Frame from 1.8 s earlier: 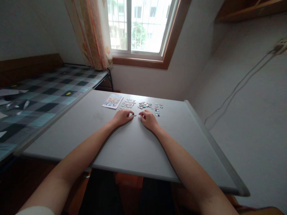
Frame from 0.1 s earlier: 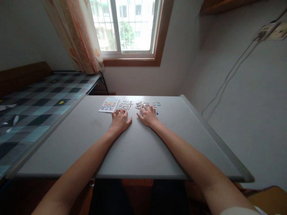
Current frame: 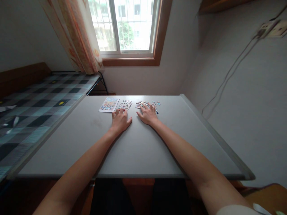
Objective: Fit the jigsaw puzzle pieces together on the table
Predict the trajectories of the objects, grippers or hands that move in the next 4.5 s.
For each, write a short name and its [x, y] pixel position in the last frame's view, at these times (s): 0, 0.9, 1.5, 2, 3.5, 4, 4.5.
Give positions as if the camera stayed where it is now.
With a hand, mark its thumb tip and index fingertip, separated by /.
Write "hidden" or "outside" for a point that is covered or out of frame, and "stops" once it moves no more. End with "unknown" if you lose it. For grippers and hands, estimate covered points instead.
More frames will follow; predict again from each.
small blue jigsaw piece: hidden [146, 114] [136, 115] [135, 116] stops
left hand: [131, 117]/[128, 112] [133, 119]/[133, 116] [133, 120]/[132, 121] [134, 119]/[134, 118] [134, 120]/[133, 120] stops
right hand: [137, 113]/[139, 107] [144, 114]/[145, 113] [135, 115]/[134, 116] [137, 116]/[133, 115] [136, 118]/[132, 116] stops

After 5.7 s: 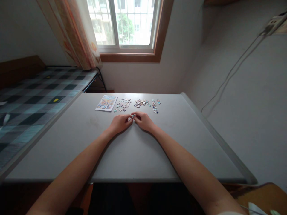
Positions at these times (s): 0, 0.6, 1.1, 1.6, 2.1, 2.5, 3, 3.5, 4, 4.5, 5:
small multicolored jigsaw piece: hidden hidden hidden hidden hidden hidden [143, 110] [142, 110] [134, 115] stops
left hand: [132, 120]/[131, 120] [132, 120]/[132, 120] [131, 118]/[132, 118] [138, 123]/[137, 118] [132, 116]/[130, 110] [133, 118]/[134, 115] [133, 120]/[135, 119] stops
right hand: [135, 118]/[131, 116] [135, 118]/[131, 116] [137, 116]/[133, 112] [139, 113]/[138, 108] [136, 114]/[137, 108] [141, 114]/[139, 109] [141, 111]/[141, 110] [142, 112]/[140, 109] [135, 114]/[133, 114] stops

